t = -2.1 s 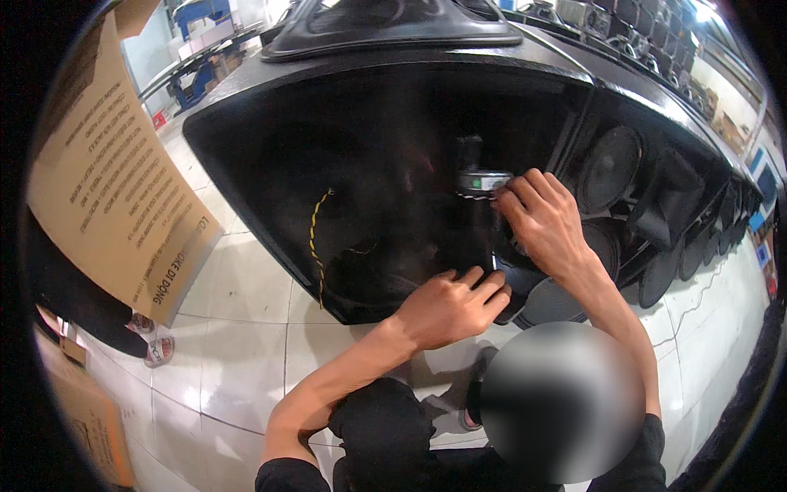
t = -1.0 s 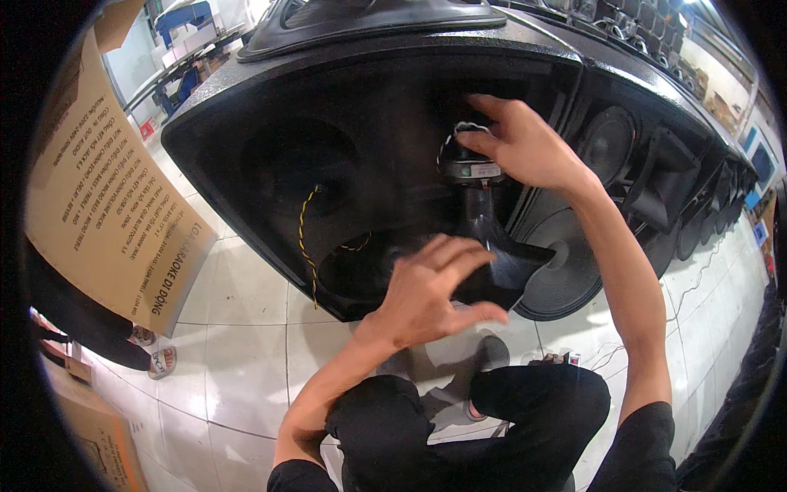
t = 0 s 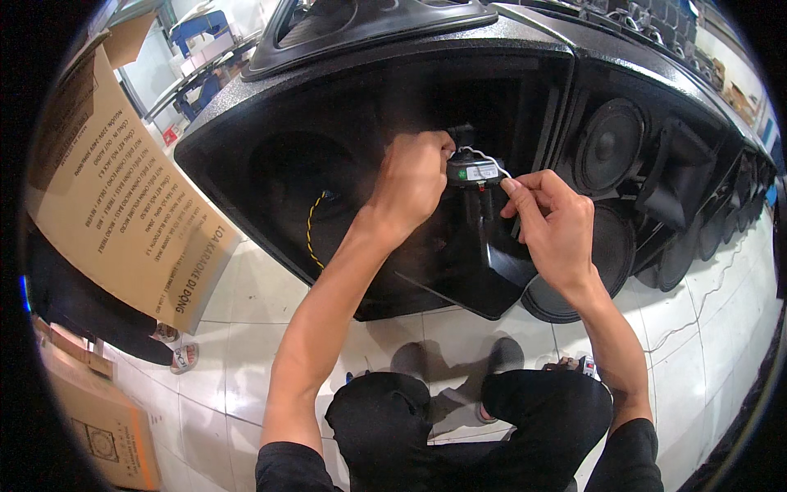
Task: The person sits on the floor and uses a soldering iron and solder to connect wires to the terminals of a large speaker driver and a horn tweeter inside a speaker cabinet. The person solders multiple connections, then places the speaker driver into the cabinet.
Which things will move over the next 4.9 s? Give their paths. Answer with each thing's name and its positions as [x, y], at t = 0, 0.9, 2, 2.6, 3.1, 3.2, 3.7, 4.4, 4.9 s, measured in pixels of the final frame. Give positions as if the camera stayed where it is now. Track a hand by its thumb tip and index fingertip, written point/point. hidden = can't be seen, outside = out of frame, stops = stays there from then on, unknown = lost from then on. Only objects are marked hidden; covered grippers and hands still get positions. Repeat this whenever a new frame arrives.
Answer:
white and black twisted wire: [477, 153] [456, 168] [451, 163] [462, 153] [463, 152] [465, 152] [477, 153] [481, 143] [482, 144]
left hand: [444, 150]/[446, 145] [467, 162]/[464, 177] [467, 187]/[466, 176] [478, 181]/[472, 172] [486, 180]/[474, 171] [486, 180]/[474, 172] [492, 174]/[477, 171] [495, 171]/[480, 166] [496, 171]/[481, 164]
right hand: [511, 187]/[509, 183] [489, 211]/[484, 216] [486, 201]/[477, 207] [497, 195]/[499, 191] [495, 194]/[501, 187] [496, 194]/[502, 186] [490, 195]/[499, 192] [497, 196]/[491, 194] [492, 205]/[500, 209]

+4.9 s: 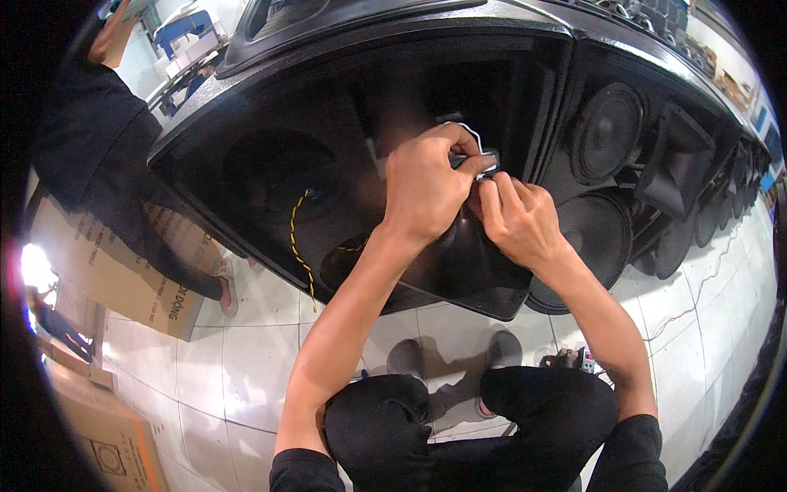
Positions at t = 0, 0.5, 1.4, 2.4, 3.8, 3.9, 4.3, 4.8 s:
white and black twisted wire: [472, 133] [471, 132] [470, 129] hidden [471, 130] [470, 129] [462, 130] [442, 132]
left hand: [488, 161]/[472, 154] [485, 161]/[469, 156] [487, 163]/[471, 157] [508, 161]/[497, 157] [490, 163]/[472, 158] [486, 162]/[471, 159] [480, 166]/[464, 158] [320, 293]/[321, 293]
right hand: [485, 197]/[493, 201] [488, 190]/[476, 201] [489, 185]/[479, 185] [523, 184]/[511, 172] [488, 185]/[477, 190] [486, 184]/[474, 190] [503, 192]/[490, 194] [616, 335]/[587, 338]

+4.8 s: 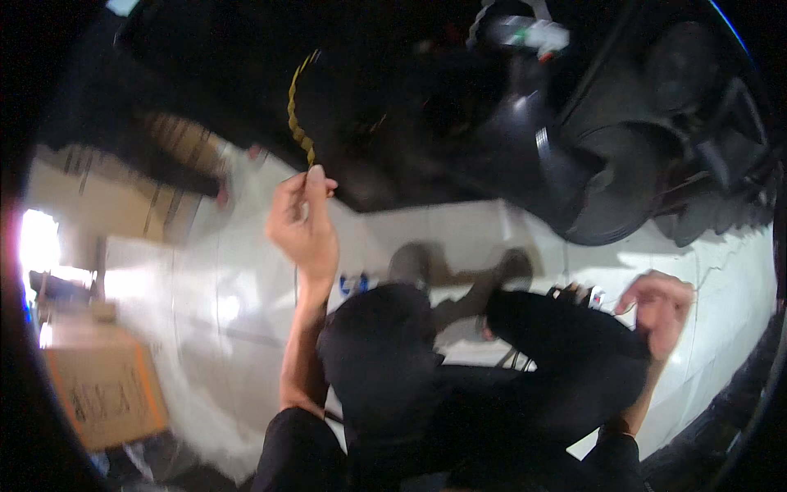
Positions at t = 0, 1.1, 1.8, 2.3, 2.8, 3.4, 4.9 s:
blue spool of solder: [354, 285] [346, 259] [453, 272] [442, 238] [385, 199] [422, 215] [454, 210]
left hand: [323, 177]/[324, 177] [348, 260]/[346, 256] [499, 340]/[475, 240] [474, 279]/[459, 217] [383, 214]/[378, 175] [436, 234]/[421, 235] [457, 242]/[443, 229]
right hand: [661, 292]/[628, 285] [658, 279]/[635, 279] [568, 337]/[589, 294] [540, 266]/[542, 243] [622, 224]/[611, 207] [569, 329]/[572, 316] [584, 309]/[586, 296]

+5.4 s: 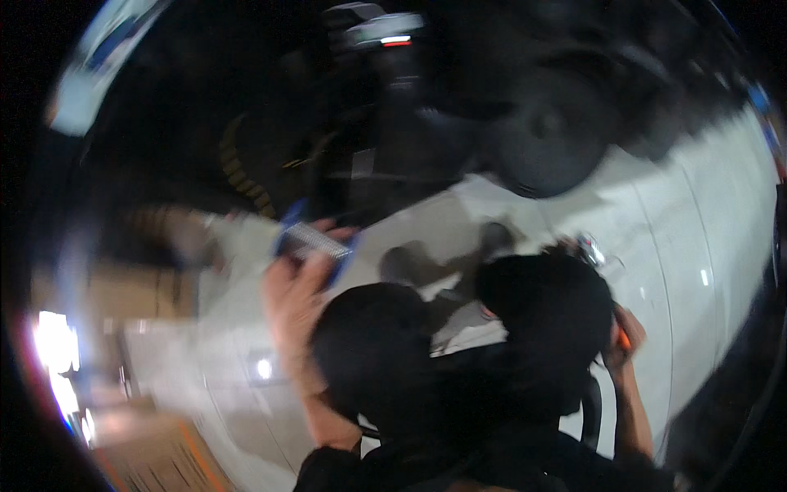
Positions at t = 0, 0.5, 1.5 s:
blue spool of solder: [314, 242] [318, 167] [357, 125]
orange and grey soldering iron: [621, 335] [640, 221] [534, 107]
left hand: [336, 245]/[338, 223] [342, 177]/[318, 142] [387, 138]/[361, 119]
right hand: [616, 320]/[616, 307] [668, 269]/[662, 237] [581, 146]/[566, 117]

